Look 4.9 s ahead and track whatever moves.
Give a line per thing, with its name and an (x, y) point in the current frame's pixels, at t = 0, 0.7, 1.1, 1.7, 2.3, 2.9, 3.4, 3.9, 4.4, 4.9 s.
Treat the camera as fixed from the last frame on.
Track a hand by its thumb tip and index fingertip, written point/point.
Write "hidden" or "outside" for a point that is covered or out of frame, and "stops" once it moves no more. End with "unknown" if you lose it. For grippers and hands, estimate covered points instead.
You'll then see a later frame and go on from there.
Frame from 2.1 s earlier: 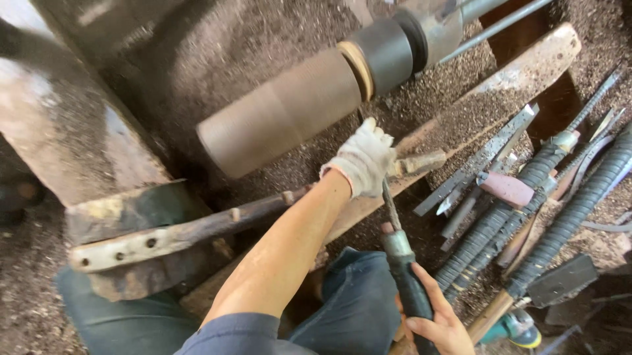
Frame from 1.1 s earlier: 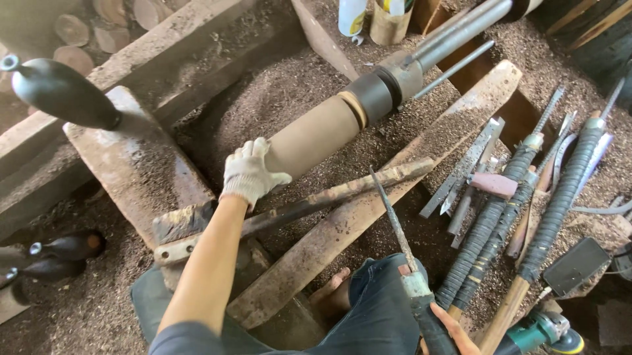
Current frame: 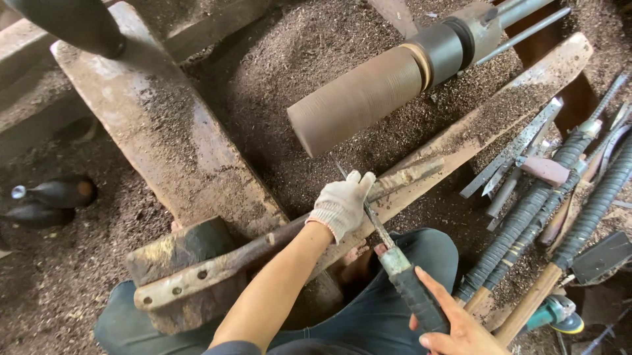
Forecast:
long turning chisel with black-wrapped handle: (415, 294) (431, 289) (449, 278) (439, 292) (416, 304) (424, 299) (450, 290) (437, 301) (430, 304) (449, 277)
wooden tool rest bar with three holes: (286, 235) (299, 235) (303, 231) (308, 233) (303, 234) (308, 228) (313, 228) (314, 228) (317, 233) (309, 225)
left hand: (348, 205)/(374, 179) (366, 201)/(367, 190) (369, 202)/(365, 195) (372, 205)/(369, 194) (364, 208)/(374, 186) (379, 201)/(386, 182) (381, 205)/(372, 196) (383, 210)/(379, 195) (386, 203)/(387, 187) (376, 205)/(368, 199)
right hand: (425, 339)/(423, 275) (444, 334)/(430, 267) (470, 320)/(444, 255) (449, 336)/(437, 272) (415, 343)/(417, 278) (419, 339)/(423, 274) (466, 336)/(446, 268) (445, 344)/(437, 277) (433, 354)/(433, 285) (464, 321)/(443, 258)

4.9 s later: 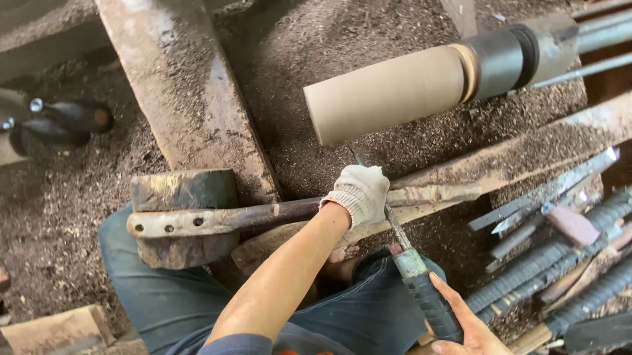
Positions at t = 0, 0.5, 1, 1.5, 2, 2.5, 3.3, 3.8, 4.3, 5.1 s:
long turning chisel with black-wrapped handle: (430, 300) (439, 295) (419, 301) (389, 303) (416, 316) (453, 309) (419, 324) (426, 325) (460, 305) (436, 311)
wooden tool rest bar with three holes: (301, 209) (304, 209) (306, 205) (301, 207) (308, 207) (313, 207) (313, 213) (313, 211) (310, 213) (316, 206)
left hand: (375, 208)/(368, 199) (380, 207)/(373, 200) (385, 207)/(385, 193) (382, 209)/(390, 192) (390, 208)/(389, 192) (395, 211)/(385, 198) (398, 215)/(393, 202) (399, 214)/(395, 201) (392, 215)/(382, 203) (398, 209)/(395, 196)
right hand: (431, 347)/(430, 279) (441, 339)/(441, 270) (415, 347)/(428, 280) (372, 342)/(403, 287) outside/(424, 291) outside/(456, 287) outside/(433, 302) outside/(435, 304) (470, 354)/(458, 279) outside/(446, 291)

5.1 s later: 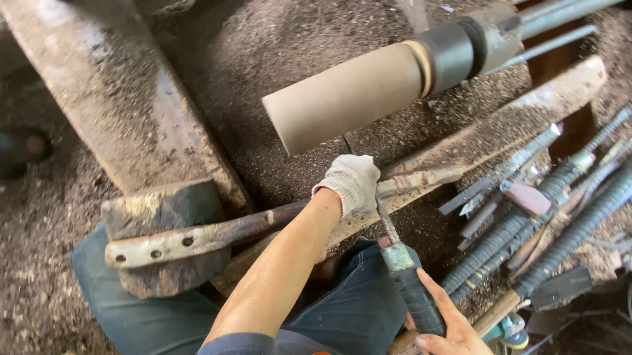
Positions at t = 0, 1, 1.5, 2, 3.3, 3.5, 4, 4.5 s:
long turning chisel with black-wrapped handle: (415, 294) (404, 300) (429, 294) (424, 299) (419, 298) (431, 288) (440, 286) (420, 305)
wooden tool rest bar with three holes: (286, 213) (293, 212) (292, 215) (291, 216) (297, 213) (294, 217) (302, 218) (307, 218)
left hand: (367, 204)/(362, 192) (375, 202)/(372, 187) (369, 208)/(359, 196) (371, 208)/(362, 192) (370, 206)/(364, 192) (367, 208)/(356, 199) (369, 208)/(360, 200) (377, 210)/(375, 193)
right hand: (418, 343)/(421, 273) (398, 342)/(409, 278) (435, 340)/(423, 267) (427, 345)/(420, 270) (418, 342)/(414, 273) (440, 336)/(425, 268) (458, 337)/(436, 271) (419, 349)/(416, 285)

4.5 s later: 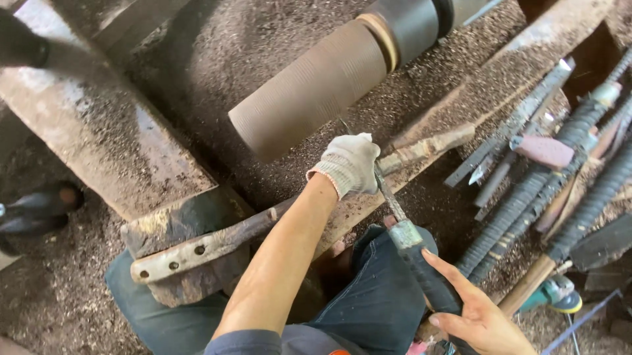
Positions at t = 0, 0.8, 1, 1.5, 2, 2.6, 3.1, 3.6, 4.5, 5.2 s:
long turning chisel with black-wrapped handle: (429, 274) (411, 305) (422, 299) (441, 271) (439, 256) (435, 257) (434, 257) (426, 263) (441, 255) (416, 268)
wooden tool rest bar with three holes: (289, 208) (299, 204) (299, 204) (299, 204) (285, 205) (279, 204) (277, 206) (277, 210) (277, 208) (272, 206)
left hand: (364, 187)/(361, 171) (346, 148)/(337, 123) (317, 122)/(283, 64) (299, 136)/(265, 76) (381, 158)/(378, 157) (372, 170)/(365, 158) (373, 168)/(366, 156) (373, 171)/(370, 154) (377, 170)/(370, 154) (374, 171)/(373, 150)
right hand: (431, 318)/(423, 255) (406, 346)/(413, 285) (420, 339)/(433, 279) (441, 299)/(440, 245) (443, 296)/(439, 225) (438, 300)/(432, 228) (437, 298)/(433, 229) (425, 301)/(428, 232) (446, 297)/(440, 229) (408, 304)/(421, 238)

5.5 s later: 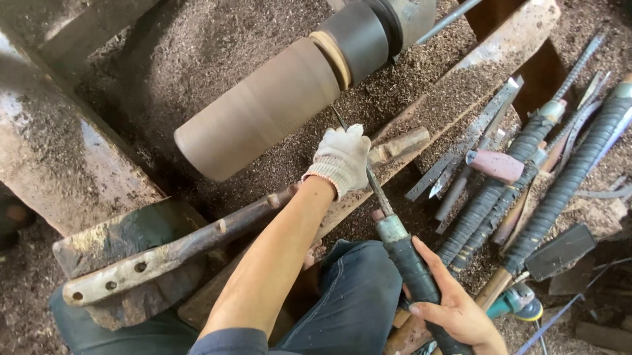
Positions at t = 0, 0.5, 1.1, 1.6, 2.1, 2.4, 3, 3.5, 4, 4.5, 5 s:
long turning chisel with black-wrapped handle: (411, 268) (434, 254) (409, 268) (411, 267) (435, 253) (423, 260) (397, 276) (388, 324) (389, 340) outside (485, 228)
wooden tool rest bar with three holes: (252, 211) (256, 210) (252, 213) (252, 215) (242, 216) (247, 216) (249, 216) (249, 212) (249, 212) (233, 211) (220, 219)
left hand: (352, 174)/(350, 160) (360, 174)/(352, 164) (358, 173)/(357, 155) (359, 174)/(355, 157) (356, 176)/(347, 168) (356, 175)/(347, 162) (354, 175)/(350, 164) (289, 145)/(266, 86) (231, 177)/(200, 117) (235, 224)/(208, 187) (206, 241)/(193, 223)
right hand: (411, 309)/(414, 238) (443, 299)/(431, 227) (407, 307)/(415, 238) (411, 310)/(415, 238) (449, 299)/(436, 231) (432, 303)/(425, 232) (394, 310)/(406, 246) (382, 339)/(402, 299) outside/(403, 315) outside (465, 241)/(484, 214)

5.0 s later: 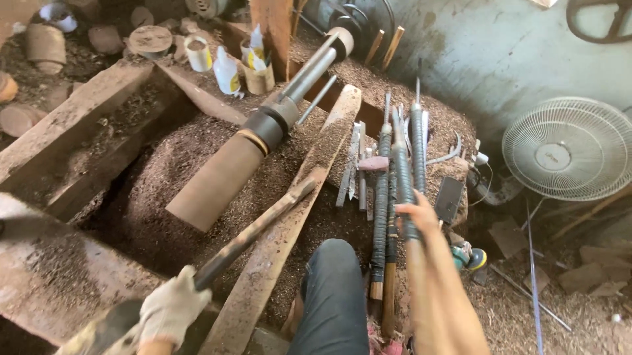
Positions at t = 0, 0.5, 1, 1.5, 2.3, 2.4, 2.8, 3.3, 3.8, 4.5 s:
long turning chisel with black-wrapped handle: (404, 192) (384, 173) stops
wooden tool rest bar with three holes: (212, 271) (205, 285) (231, 261) stops
measuring tape strip: (426, 133) (426, 133) (426, 133) (432, 149) (438, 135) (362, 159) (230, 189) (219, 164) (205, 168) (200, 176)
left hand: (206, 294)/(190, 286) (211, 304)/(187, 289) (233, 213)/(195, 185) (232, 217)/(194, 185) (259, 215)/(258, 198) (269, 210)/(269, 199) (224, 228)/(214, 241) (218, 232)/(205, 229) (206, 233)/(204, 228) (207, 234)/(206, 228)
right hand: (398, 207)/(401, 187) (432, 210)/(438, 204) (454, 225)/(447, 230) (436, 210)/(430, 215) (503, 233)/(496, 230) (493, 217)/(483, 215) (305, 158)/(309, 148) (278, 152)/(282, 141) (276, 149)/(276, 139) (276, 148)/(275, 139)

